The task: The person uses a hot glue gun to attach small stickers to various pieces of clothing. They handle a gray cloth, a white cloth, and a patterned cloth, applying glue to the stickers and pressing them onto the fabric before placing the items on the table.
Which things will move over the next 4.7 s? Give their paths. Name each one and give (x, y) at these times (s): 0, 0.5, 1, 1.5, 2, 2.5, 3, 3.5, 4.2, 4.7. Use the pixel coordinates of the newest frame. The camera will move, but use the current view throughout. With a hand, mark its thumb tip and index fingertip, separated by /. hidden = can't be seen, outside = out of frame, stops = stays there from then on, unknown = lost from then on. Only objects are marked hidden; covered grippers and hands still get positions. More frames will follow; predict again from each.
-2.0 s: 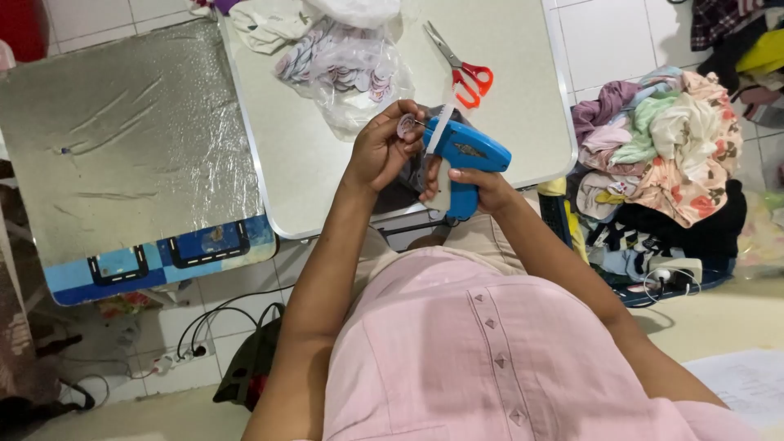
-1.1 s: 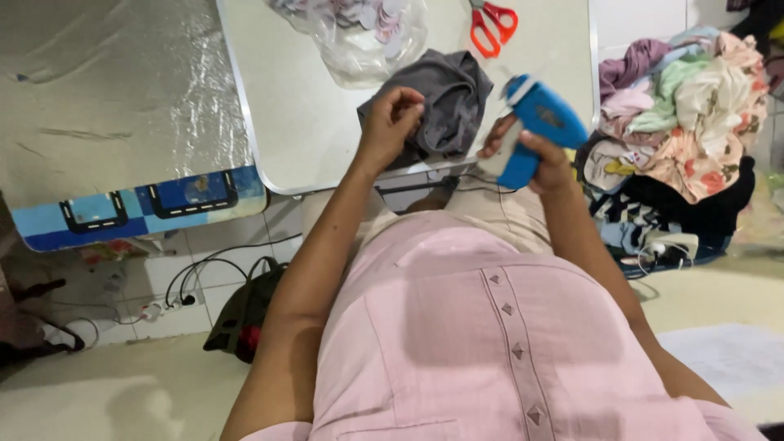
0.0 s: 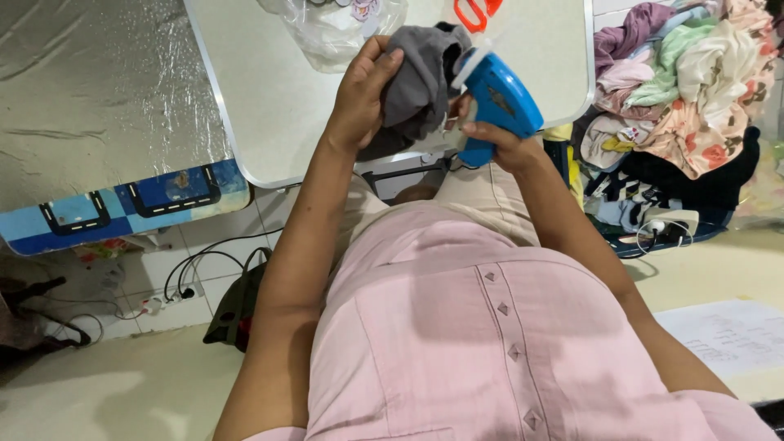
blue tagging gun: (496, 103) (504, 85) (526, 92) (531, 89) (503, 106) (469, 124) (467, 119) (465, 116) (452, 112) (451, 103)
gray cloth: (414, 86) (406, 75) (422, 89) (451, 90) (417, 103) (404, 111) (402, 118) (405, 118) (393, 127) (386, 124)
left hand: (398, 56)/(405, 49) (446, 102)/(431, 71) (405, 59)/(407, 52) outside (404, 25)/(407, 23) (404, 48)/(416, 38) (403, 55)/(417, 42) (408, 58)/(409, 44) (407, 68)/(411, 61) (380, 54)/(385, 38)
right hand: (468, 134)/(466, 114) (478, 107)/(472, 90) (498, 122)/(481, 106) (517, 118)/(502, 69) (472, 133)/(472, 101) (427, 146)/(424, 135) (426, 140)/(422, 131) (422, 134)/(419, 121) (412, 132)/(412, 119) (412, 127)/(408, 115)

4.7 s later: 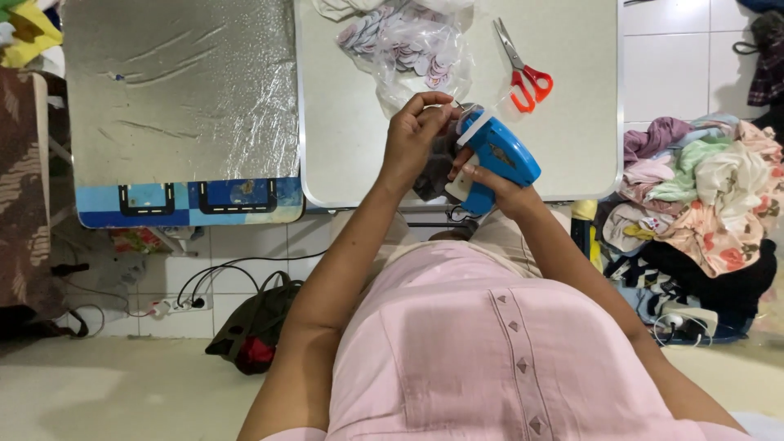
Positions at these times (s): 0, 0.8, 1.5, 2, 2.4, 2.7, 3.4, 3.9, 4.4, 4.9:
blue tagging gun: (496, 157) (516, 171) (515, 165) (501, 166) (518, 182) (523, 167) (511, 169) (513, 166) (525, 166) (553, 174)
gray cloth: (437, 165) (449, 173) (453, 174) (451, 171) (451, 156) (456, 167) (440, 152) (439, 150) (447, 151) (460, 165)
round pink and white tag: hidden hidden hidden hidden (431, 109) (458, 137) (480, 168) (484, 165) (493, 171) (522, 176)
left hand: (444, 109)/(450, 99) (478, 135)/(478, 129) (479, 130)/(480, 126) (462, 123)/(463, 122) (416, 93)/(421, 92) (447, 119)/(450, 121) (466, 158)/(472, 157) (468, 159)/(471, 159) (465, 160)/(465, 152) (503, 136)/(507, 103)
right hand: (461, 170)/(457, 162) (487, 185)/(478, 183) (482, 174)/(485, 179) (473, 171)/(479, 175) (493, 181)/(491, 185) (495, 170)/(486, 163) (478, 173)/(486, 157) (479, 168)/(486, 162) (493, 165)/(500, 159) (529, 173)/(526, 166)

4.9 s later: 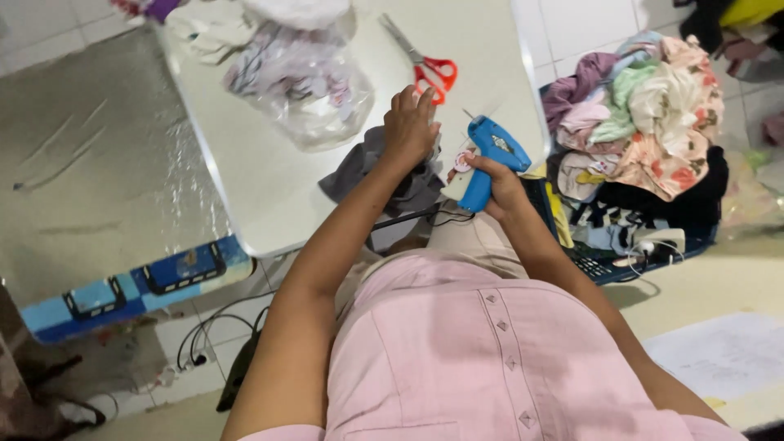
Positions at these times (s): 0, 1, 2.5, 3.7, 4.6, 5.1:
blue tagging gun: (492, 153) (516, 139) (504, 121) (537, 102) (528, 124) (514, 136)
gray cloth: (382, 175) (382, 175) (368, 180) (363, 178) (358, 160) (323, 176)
round pink and white tag: (463, 162) (483, 146) (475, 131) (512, 103) (501, 123) (485, 135)
left hand: (437, 124)/(431, 90) (462, 88)/(457, 77) (375, 194)/(363, 175) (334, 189)/(321, 172) (281, 192)/(267, 174) (214, 195)/(204, 184)
right hand: (468, 159)/(465, 150) (491, 142)/(488, 139) (490, 118)/(481, 115) (529, 91)/(522, 91) (508, 116)/(511, 117) (490, 126)/(496, 126)

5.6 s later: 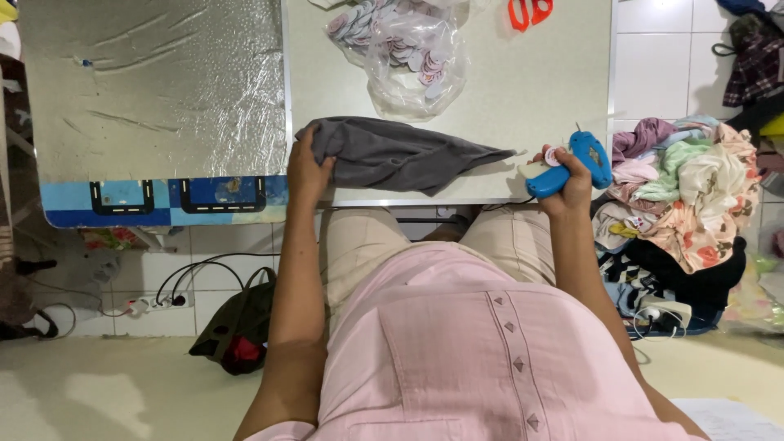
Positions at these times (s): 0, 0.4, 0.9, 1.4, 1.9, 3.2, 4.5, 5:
blue tagging gun: (579, 163) (585, 162) (577, 156) (513, 134) (355, 138) (339, 138) (497, 174) (537, 196)
gray cloth: (394, 154) (386, 146) (390, 145) (324, 147) (183, 186) (143, 158) stops
round pink and white tag: (552, 156) (555, 157) (543, 157) (466, 155) (306, 178) (287, 171) (286, 159) (286, 159)
left hand: (333, 160)/(313, 128) (280, 122)/(249, 111) (355, 159)/(336, 118) (278, 156)/(266, 135) (146, 180)/(136, 172) (326, 183)/(310, 161) unknown
right hand: (559, 147)/(564, 150) (563, 148)/(567, 149) (555, 146)/(557, 148) (492, 134)/(496, 130) (335, 155)/(339, 142) (322, 155)/(326, 143) (475, 178)/(475, 172) (513, 197)/(512, 190)

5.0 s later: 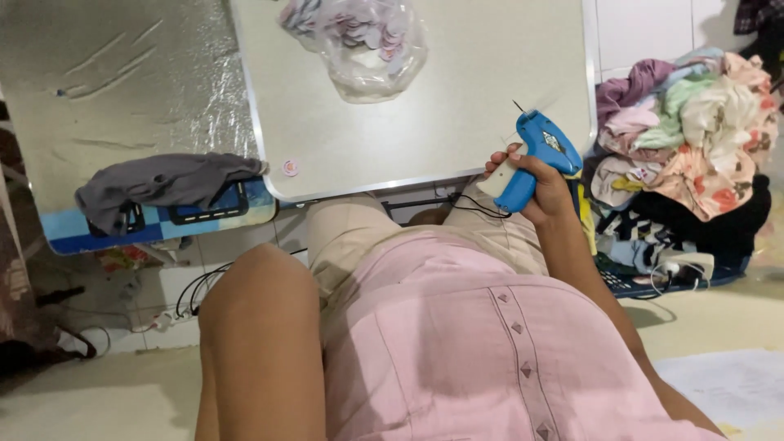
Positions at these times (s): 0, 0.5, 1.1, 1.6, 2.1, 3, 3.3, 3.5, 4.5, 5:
blue tagging gun: (540, 153) (582, 187) (667, 229) (655, 202) (648, 142) (658, 205) (678, 207) (721, 169) (564, 129) (514, 140)
white cloth: (719, 123) (719, 123) (719, 123) (719, 123) (695, 132) (599, 137) (576, 184) (561, 144) (429, 111) (449, 108)
right hand: (515, 158)/(514, 150) (556, 183)/(557, 175) (654, 215)/(655, 211) (638, 188)/(640, 182) (626, 142)/(647, 131) (618, 249)/(612, 186) (652, 239)/(684, 165) (699, 192)/(686, 146) (541, 137)/(531, 128) (493, 148)/(485, 142)

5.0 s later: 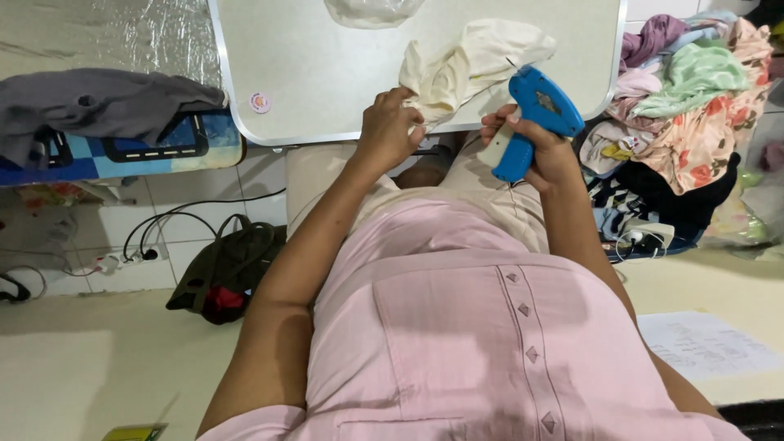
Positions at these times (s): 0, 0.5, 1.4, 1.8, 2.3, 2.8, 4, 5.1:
blue tagging gun: (538, 113) (536, 114) (523, 116) (534, 76) (554, 60) (562, 62) (510, 117) (541, 103)
white cloth: (468, 66) (452, 74) (467, 65) (448, 89) (455, 86) (426, 73) (427, 91) (432, 108)
left hand: (418, 126)/(418, 123) (381, 70)/(380, 41) (421, 56)/(419, 49) (452, 79)/(452, 66) (438, 83)/(447, 61) (486, 93)/(486, 65) (402, 29)/(406, 19) outside
right hand: (514, 119)/(505, 111) (510, 125)/(502, 115) (495, 139)/(484, 119) (478, 98)/(492, 69) (505, 79)/(513, 57) (513, 80)/(517, 56) (479, 148)/(473, 119) (509, 124)/(509, 87)

